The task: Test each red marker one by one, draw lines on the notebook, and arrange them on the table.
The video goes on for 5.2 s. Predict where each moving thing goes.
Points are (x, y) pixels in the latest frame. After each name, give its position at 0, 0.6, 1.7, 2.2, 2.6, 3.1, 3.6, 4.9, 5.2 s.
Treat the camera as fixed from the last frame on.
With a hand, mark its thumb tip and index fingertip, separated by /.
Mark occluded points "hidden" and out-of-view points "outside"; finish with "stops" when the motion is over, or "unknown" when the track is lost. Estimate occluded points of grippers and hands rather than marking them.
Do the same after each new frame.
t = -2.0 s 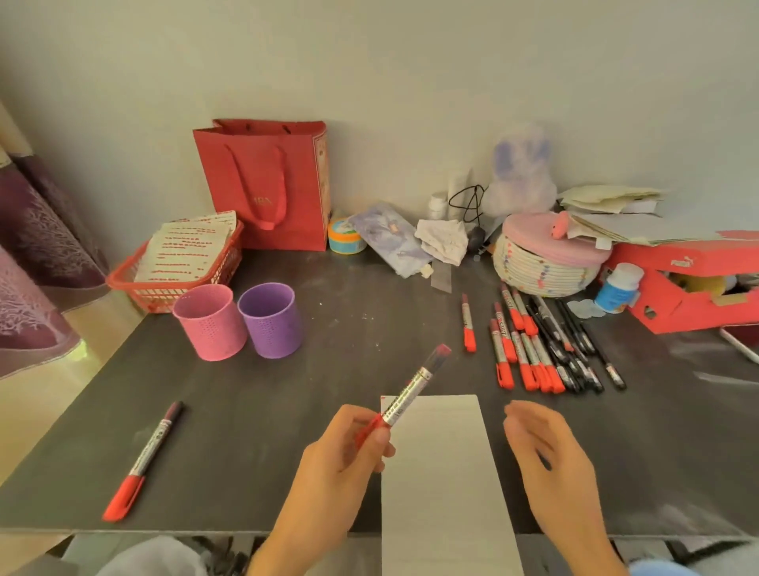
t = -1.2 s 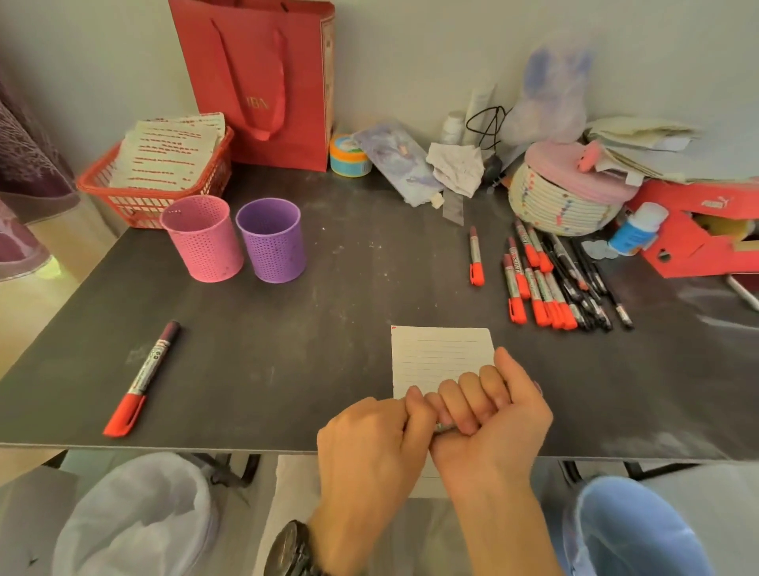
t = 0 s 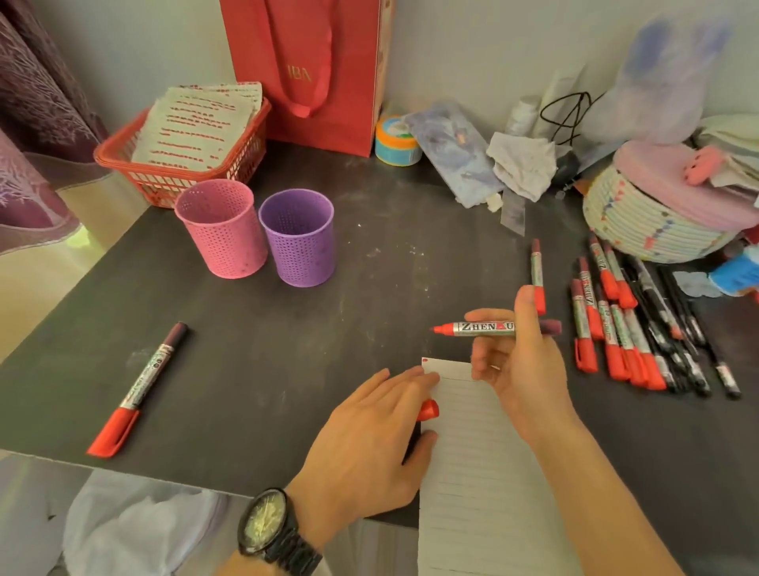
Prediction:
red marker: (489, 328) (491, 343) (489, 345) (489, 345) (527, 339) (566, 476) outside outside outside
red marker cap: (427, 410) (425, 407) (422, 406) (422, 406) (421, 407) (380, 414) (358, 545) outside (381, 546)
left hand: (433, 435)/(435, 390) (431, 425)/(426, 393) (435, 428)/(428, 389) (432, 428)/(429, 390) (434, 426)/(431, 377) (405, 415)/(397, 424) (377, 558)/(379, 508) outside (399, 508)/(404, 459)
right hand: (526, 281)/(466, 317) (453, 317)/(465, 348) (456, 327)/(463, 352) (455, 328)/(460, 352) (494, 306)/(498, 338) (589, 477)/(550, 457) outside outside outside

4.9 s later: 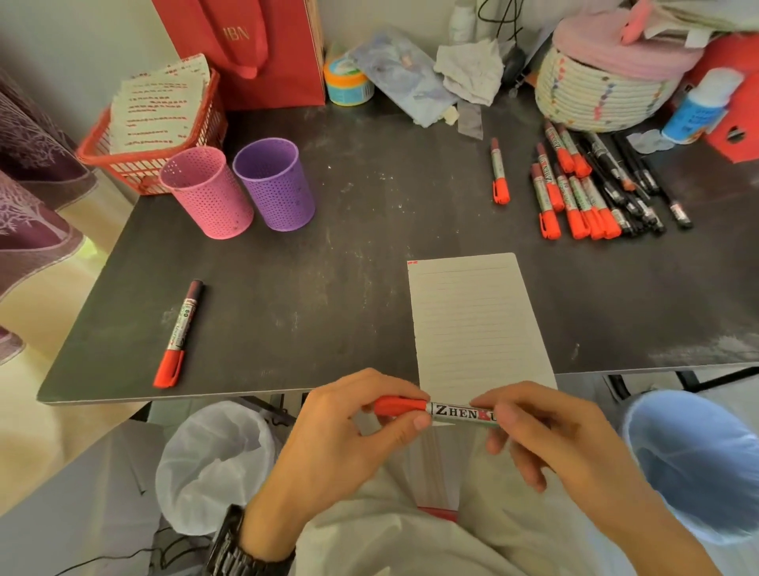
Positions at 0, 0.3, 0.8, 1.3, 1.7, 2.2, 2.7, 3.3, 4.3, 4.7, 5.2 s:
red marker: (463, 413) (424, 399) (412, 410) (407, 401) (379, 377) (288, 334) (206, 327) (199, 334) (194, 337) stops
red marker cap: (397, 406) (385, 371) (390, 386) (380, 377) (340, 370) (252, 373) (188, 365) (186, 370) stops
red marker cap: (500, 191) (500, 191) (500, 191) (500, 191) (500, 191) (500, 191) (500, 191) (500, 191) (500, 191) (500, 191) (494, 210)
left hand: (429, 417)/(430, 396) (387, 330)/(390, 309) (345, 291)/(342, 350) (337, 282)/(329, 338) (333, 354)/(354, 346) (270, 381)/(251, 352) (181, 385)/(135, 360) (178, 387)/(145, 363) (303, 315)/(282, 285) (400, 262)/(388, 222) (400, 260)/(387, 224)
right hand: (499, 400)/(474, 398) (445, 409)/(419, 409) (412, 417)/(409, 402) (407, 400)/(401, 396) (397, 374)/(376, 368) (315, 313)/(320, 290) (214, 299)/(219, 270) (199, 301)/(215, 270) (386, 245)/(380, 232) (508, 218)/(505, 196) (487, 191)/(492, 189)

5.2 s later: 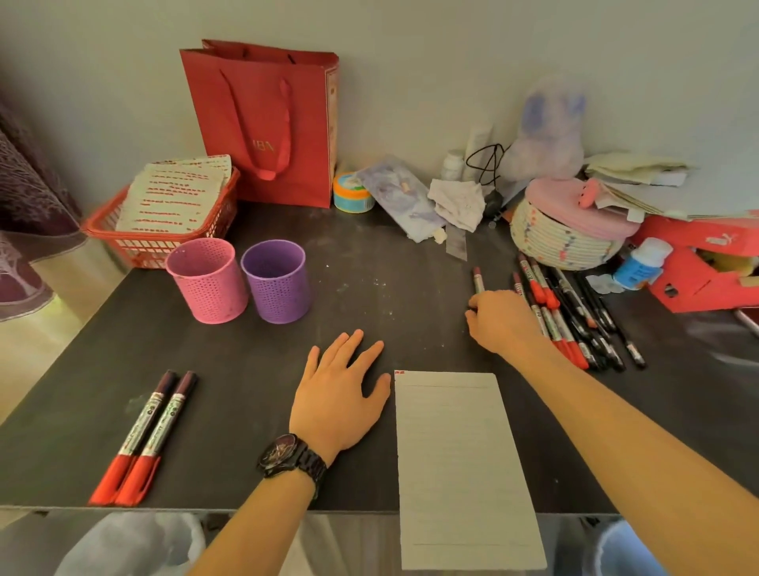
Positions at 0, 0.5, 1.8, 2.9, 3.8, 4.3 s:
red marker: (479, 287) (481, 322) (498, 508) (473, 353) (451, 353) (449, 353)
red marker cap: (477, 332) (472, 360) hidden (382, 368) (379, 361) (379, 361)
left hand: (388, 369)/(379, 331) (388, 370)/(379, 331) (463, 460)/(442, 531) (404, 386)/(387, 362) (402, 378)/(383, 345) (401, 378)/(382, 345)
right hand: (471, 310)/(474, 308) (468, 344)/(466, 319) (547, 435)/(559, 504) (441, 334)/(440, 346) (428, 342)/(434, 363) (425, 341)/(430, 361)

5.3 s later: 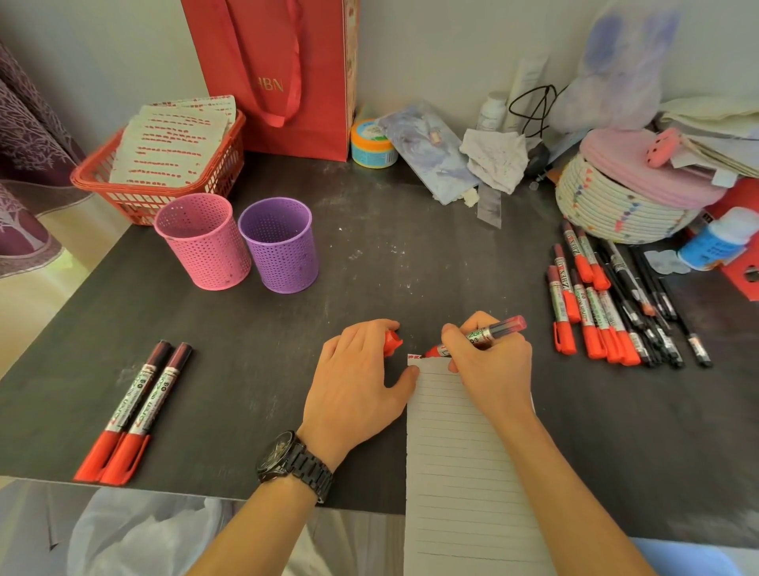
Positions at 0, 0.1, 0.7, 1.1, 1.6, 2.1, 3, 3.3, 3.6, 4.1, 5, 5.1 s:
red marker: (476, 337) (475, 338) (497, 333) (532, 372) (557, 550) outside outside outside outside outside (203, 413) (182, 416)
red marker cap: (391, 343) (391, 344) (390, 343) (359, 352) (357, 532) outside outside (344, 549) outside outside (142, 468) (128, 472)
left hand: (418, 364)/(397, 325) (417, 364)/(397, 326) (418, 363)/(398, 323) (387, 343)/(368, 361) (379, 535)/(398, 496) outside/(425, 555) outside (291, 448)/(331, 489) (324, 452)/(302, 541) (336, 458)/(305, 546) (44, 492)/(42, 445) outside
right hand: (450, 325)/(451, 347) (451, 324)/(451, 347) (464, 315)/(467, 339) (527, 371)/(498, 353) (573, 531)/(539, 536) outside/(515, 547) outside outside outside outside (242, 383)/(258, 347) (211, 385)/(226, 355)

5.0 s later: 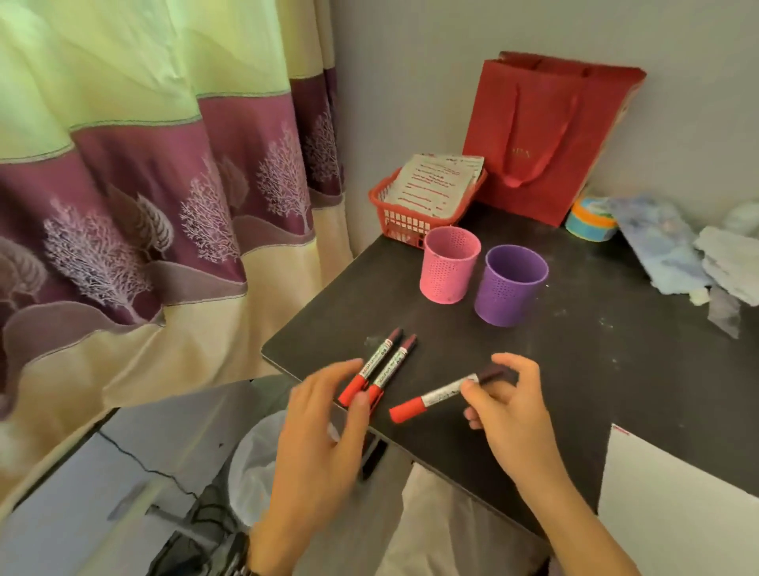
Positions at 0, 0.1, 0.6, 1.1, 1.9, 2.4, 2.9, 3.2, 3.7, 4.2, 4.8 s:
red marker: (446, 392) (424, 388) (416, 389) (401, 388) (407, 382) stops
red marker: outside outside outside outside outside outside outside (754, 409) outside (750, 530) outside
red marker cap: (407, 411) (389, 410) (412, 420) (385, 414) stops
red marker cap: outside outside outside outside outside outside outside outside outside (680, 521) (637, 470)
left hand: (368, 396)/(368, 366) (323, 334)/(319, 305) (352, 322)/(340, 294) (353, 322)/(340, 295) (353, 322)/(340, 295) (602, 379)/(610, 338) outside outside/(722, 409) outside (685, 471)/(657, 551) (699, 518)/(641, 567)
right hand: (464, 383)/(487, 360) (436, 375)/(453, 356) (416, 357)/(433, 337) (408, 357)/(424, 332) (451, 354)/(473, 338) outside outside outside outside outside/(756, 503) outside

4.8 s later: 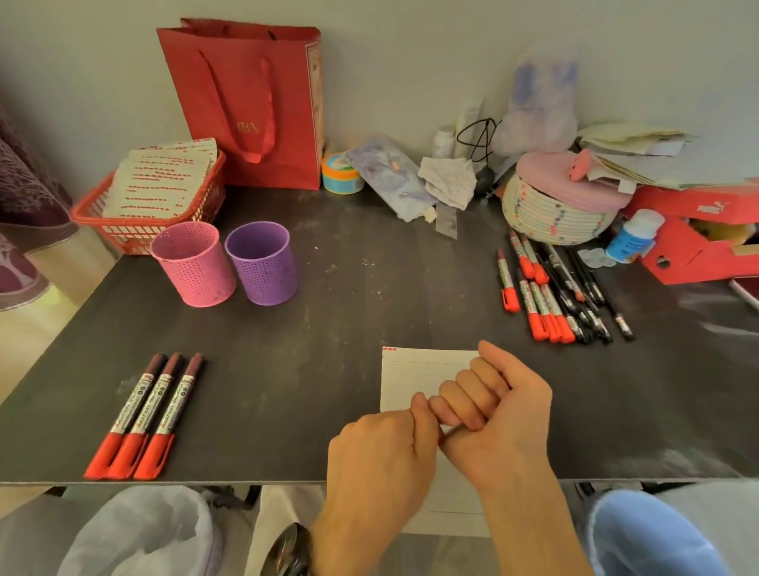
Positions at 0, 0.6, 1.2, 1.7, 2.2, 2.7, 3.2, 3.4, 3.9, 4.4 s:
red marker: (448, 430) (502, 338) (441, 327) (442, 335) (441, 335) (443, 335) (443, 335) (453, 333) (479, 347) (512, 425)
red marker cap: (380, 381) (365, 360) (387, 400) (388, 398) (387, 398) (387, 396) (387, 396) (387, 396) (387, 398) (356, 408)
left hand: (421, 396)/(391, 460) (398, 374)/(385, 359) (410, 419)/(400, 383) (409, 414)/(400, 380) (408, 416)/(401, 382) (409, 415)/(401, 381) (409, 414)/(400, 381) (409, 414)/(400, 381) (410, 413)/(404, 377) (371, 400)/(376, 408)
right hand: (470, 351)/(501, 401) (541, 304)/(489, 324) (414, 316)/(421, 334) (421, 331)/(427, 350) (420, 331)/(427, 349) (421, 330)/(425, 348) (423, 333)/(427, 350) (429, 327)/(434, 345) (459, 323)/(449, 339) (521, 424)/(500, 425)

